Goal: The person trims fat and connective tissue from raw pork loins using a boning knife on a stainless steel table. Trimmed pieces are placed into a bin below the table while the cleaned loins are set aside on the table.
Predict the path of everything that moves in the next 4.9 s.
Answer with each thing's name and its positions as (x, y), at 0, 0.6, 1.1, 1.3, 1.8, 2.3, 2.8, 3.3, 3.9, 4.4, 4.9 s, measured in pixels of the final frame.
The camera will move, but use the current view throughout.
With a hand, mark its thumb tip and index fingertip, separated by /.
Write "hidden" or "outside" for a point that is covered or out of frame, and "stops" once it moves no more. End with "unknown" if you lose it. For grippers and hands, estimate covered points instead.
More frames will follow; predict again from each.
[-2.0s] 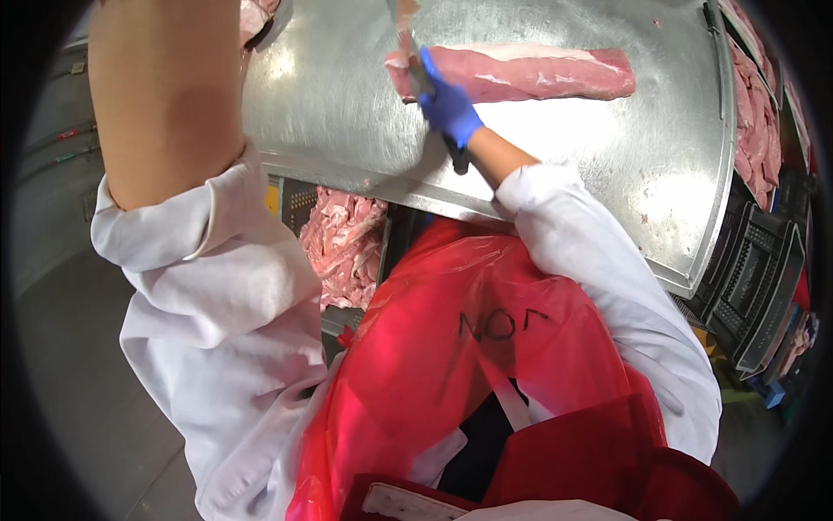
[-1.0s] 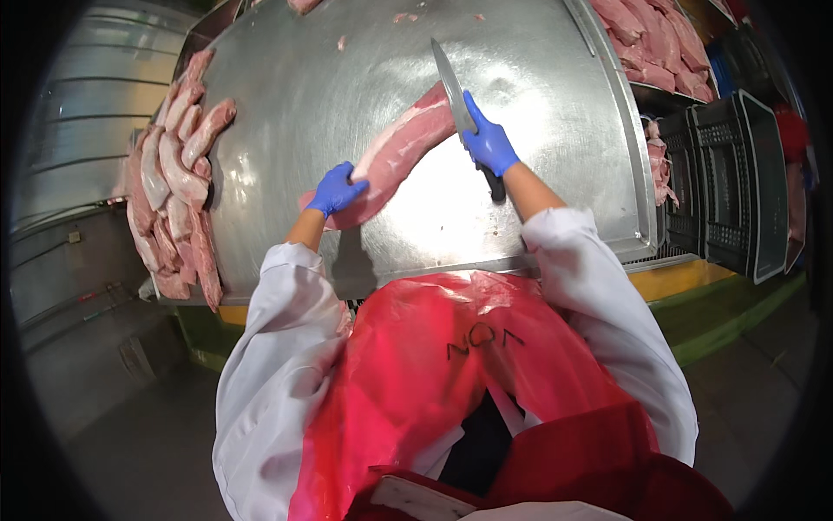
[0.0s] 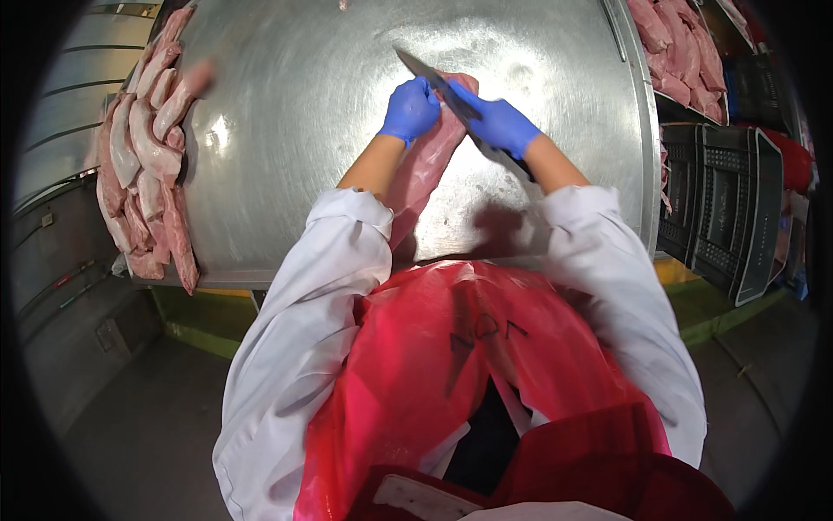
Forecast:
black-handled knife: (461, 109) (483, 154) (438, 142) (491, 228) (412, 113) (409, 127) (454, 176) (422, 153) (427, 221) (349, 218) (377, 194)
lean pork loin: (424, 163) (418, 175) (406, 175) (398, 177) (393, 171) (396, 174) (392, 176) (396, 181) (390, 169) (369, 156) (384, 120)
thin membrane strip: hidden hidden hidden (371, 125) (375, 129) (379, 134) (384, 139) (381, 154) (352, 178) (291, 252) (263, 339)
left hand: (434, 93)/(428, 97) (423, 100)/(420, 103) (406, 100)/(401, 105) (359, 119)/(360, 125) (378, 109)/(376, 116) (386, 105)/(379, 110) (391, 89)/(383, 97) (413, 78)/(405, 87) (338, 74)/(335, 92) (211, 186)/(215, 186) (278, 408)/(272, 406)
right hand: (475, 120)/(453, 85) (492, 162)/(467, 124) (445, 150)/(432, 112) (510, 245)/(484, 196) (416, 123)/(409, 84) (411, 132)/(390, 103) (455, 175)/(430, 135) (410, 145)/(399, 107) (442, 232)/(417, 196) (346, 224)/(332, 201) (380, 203)/(357, 166)

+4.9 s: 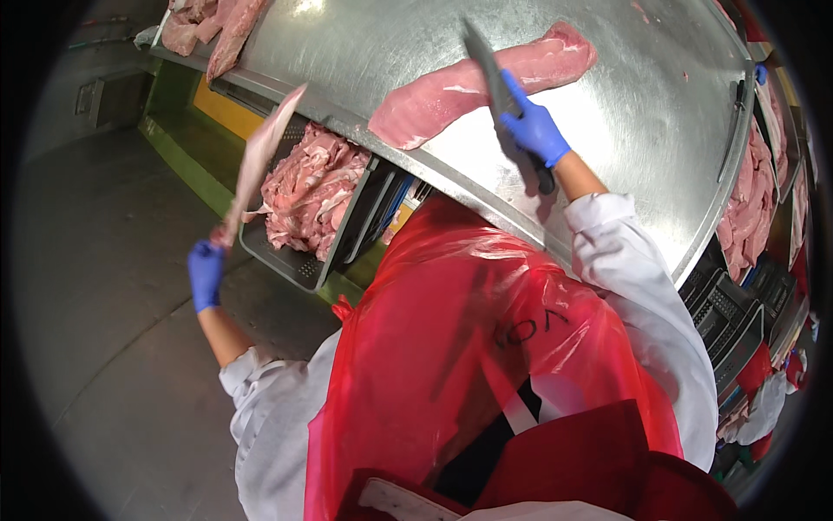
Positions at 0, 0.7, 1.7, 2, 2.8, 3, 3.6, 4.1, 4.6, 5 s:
black-handled knife: (505, 107) (508, 142) (496, 125) (465, 92) (613, 224) (623, 251) (638, 290) (654, 309) (642, 245) (610, 183)
lean pork loin: (479, 81) (479, 81) (479, 81) (479, 81) (479, 81) (479, 81) (661, 109) hidden hidden hidden
cut half of pork loin: hidden (411, 33) (412, 28) (417, 39) (787, 127) (802, 221) hidden hidden hidden hidden
left hand: (220, 247)/(214, 242) (416, 30)/(383, 24) (419, 23)/(394, 20) (420, 39)/(396, 37) unknown
right hand: (503, 115)/(507, 73) (515, 167)/(516, 120) (502, 151)/(507, 101) (473, 100)/(475, 62) (601, 246)/(632, 214) (608, 271)/(638, 249) (621, 304)/(647, 292) (632, 322)/(659, 317) (630, 263)/(656, 240) (607, 205)/(624, 172)

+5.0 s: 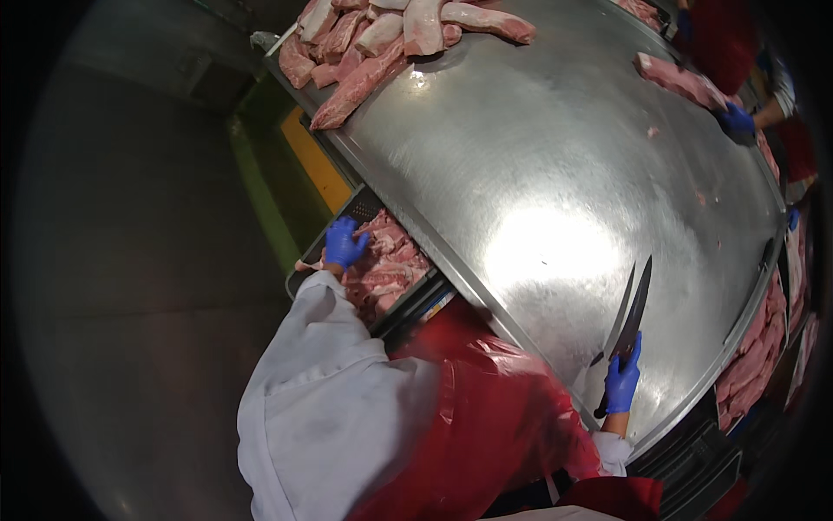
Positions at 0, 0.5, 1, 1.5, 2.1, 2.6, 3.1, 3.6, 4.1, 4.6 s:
black-handled knife: (626, 341) (607, 315) (596, 322) (599, 389) (632, 386) (643, 216) (638, 195) (615, 270) (640, 214) (619, 265)
fat-covered pork loin: (359, 85) (374, 79) (400, 96) (555, 212) (578, 260) (582, 247) stops
small meat scrap: hidden hidden hidden hidden hidden hidden hidden hidden (634, 200) (627, 249)
left hand: (367, 233)/(356, 223) (362, 109)/(348, 90) (401, 114)/(416, 115) (505, 215)/(511, 175) (600, 250)/(604, 210) (615, 196)/(625, 158) (616, 203)/(626, 164) (622, 174)/(621, 138) (594, 228)/(607, 191) (601, 213)/(607, 175)
right hand: (618, 359)/(640, 334) (600, 337)/(621, 307) (587, 341)/(609, 316) (587, 401)/(614, 389) (622, 393)/(636, 386) (641, 223)/(656, 198) (639, 193)/(647, 168) (612, 282)/(632, 253) (639, 222)/(657, 195) (623, 283)/(638, 252)

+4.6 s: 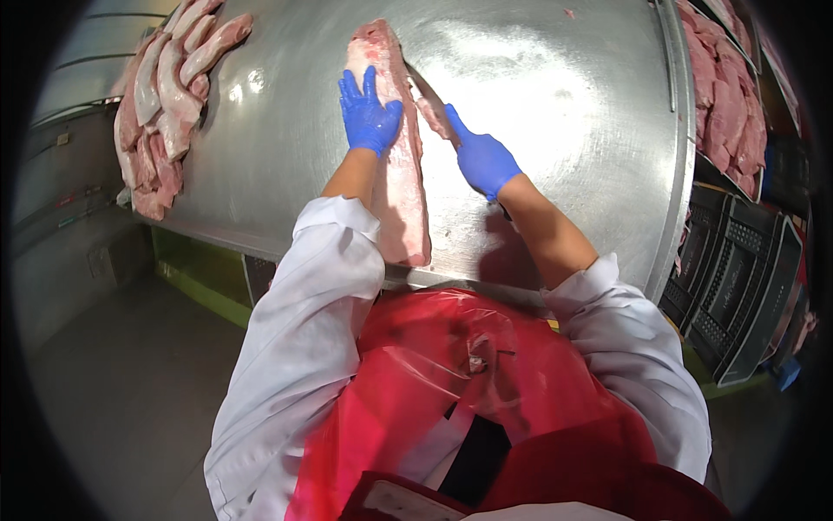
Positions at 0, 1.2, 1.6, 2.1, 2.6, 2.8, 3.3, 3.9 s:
black-handled knife: (449, 130) (437, 260) (556, 311) (605, 293) (615, 311) (600, 324) (576, 299) (480, 126)
fat-covered pork loin: (396, 150) (392, 126) (370, 98) (354, 80) (435, 129) (435, 129) (435, 129) (423, 151)
small meat scrap: (431, 112) (466, 101) (466, 101) (486, 99) (507, 97) (509, 108) (306, 108) (241, 266)
left hand: (397, 102)/(370, 67) (393, 94)/(369, 58) (362, 101)/(339, 84) (341, 114)/(349, 100) (482, 110)/(470, 70) (495, 107)/(484, 93) (337, 91)/(339, 83) (396, 174)/(376, 144)
right hand: (470, 143)/(460, 101) (441, 273)/(441, 227) (547, 337)/(571, 290) (596, 310)/(628, 274) (601, 327)/(637, 295) (587, 341)/(625, 312) (565, 318)/(602, 288) (488, 150)/(486, 103)

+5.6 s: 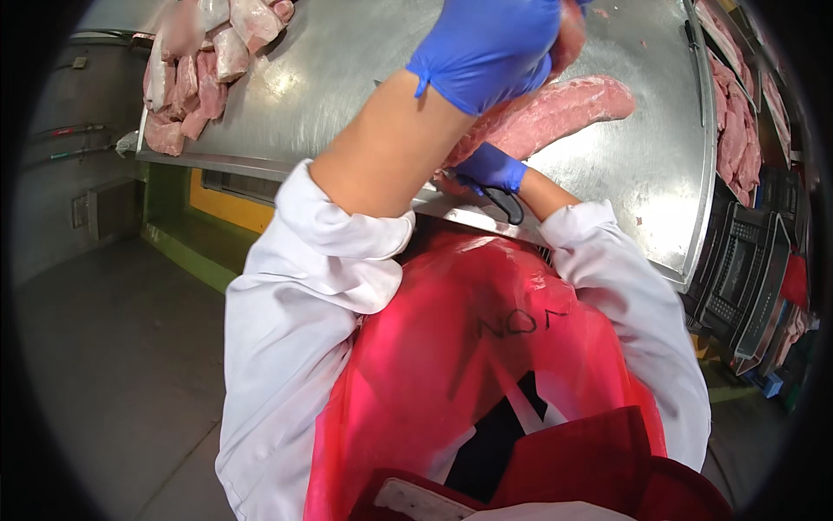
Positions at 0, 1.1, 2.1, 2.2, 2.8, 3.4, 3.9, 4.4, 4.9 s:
black-handled knife: (462, 180) (606, 229) (660, 235) (658, 257) (664, 267) (663, 257) (659, 283) (651, 237) (601, 142)
fat-covered pork loin: (540, 120) (530, 128) (535, 104) (539, 105) (524, 121) (578, 133) (547, 100) (532, 92) (541, 91)
red meat strip: (501, 115) (501, 160) hidden hidden hidden hidden hidden hidden hidden
left hand: outside (486, 129)/(480, 132) (522, 120)/(498, 95) (523, 101)/(513, 99) (494, 123)/(460, 113) (554, 139)/(577, 103) (583, 142)/(583, 125) (577, 97)/(566, 91) (575, 91)/(563, 85)
right hand: (461, 175)/(447, 142) (599, 245)/(620, 208) (652, 248)/(672, 225) (648, 264)/(666, 243) (658, 279)/(675, 254) (657, 266)/(675, 241) (651, 296)/(672, 273) (648, 234)/(663, 205) (600, 158)/(607, 122)

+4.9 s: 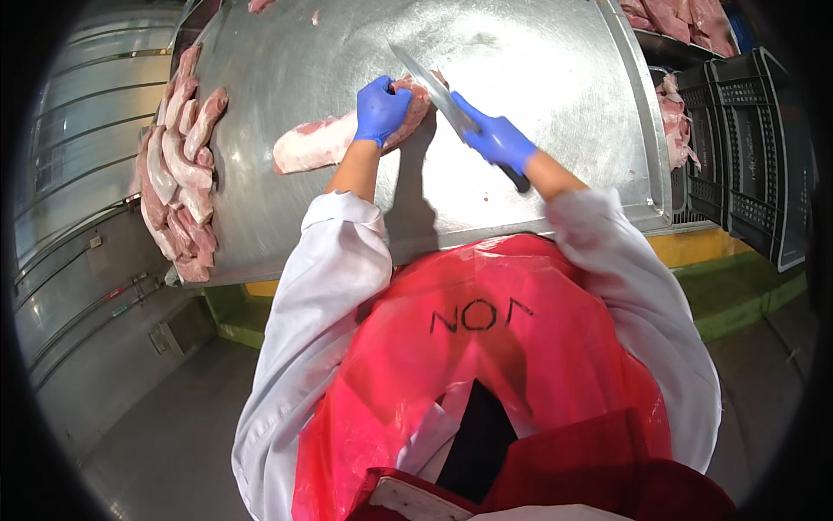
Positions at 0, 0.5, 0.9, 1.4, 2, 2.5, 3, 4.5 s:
black-handled knife: (461, 120) (456, 152) (449, 166) (420, 123) (424, 111) (413, 127) (405, 115) (353, 163)
fat-covered pork loin: (354, 132) (355, 131) (347, 135) (343, 131) (345, 130) (330, 143) (340, 127) (356, 133)
long white fat strip: hidden hidden hidden hidden hidden (377, 108) (384, 77) (365, 111)
left hand: (405, 90)/(397, 90) (402, 84)/(395, 89) (396, 83)/(392, 85) (394, 68)/(392, 69) (383, 101)/(380, 82) (417, 80)/(411, 75) (448, 66)/(445, 63) (507, 115)/(491, 82)
right hand: (468, 138)/(458, 94) (456, 160)/(448, 117) (443, 154)/(431, 113) (407, 112)/(405, 76) (408, 101)/(402, 61) (427, 156)/(426, 136) (393, 115)/(393, 83) (332, 155)/(338, 154)

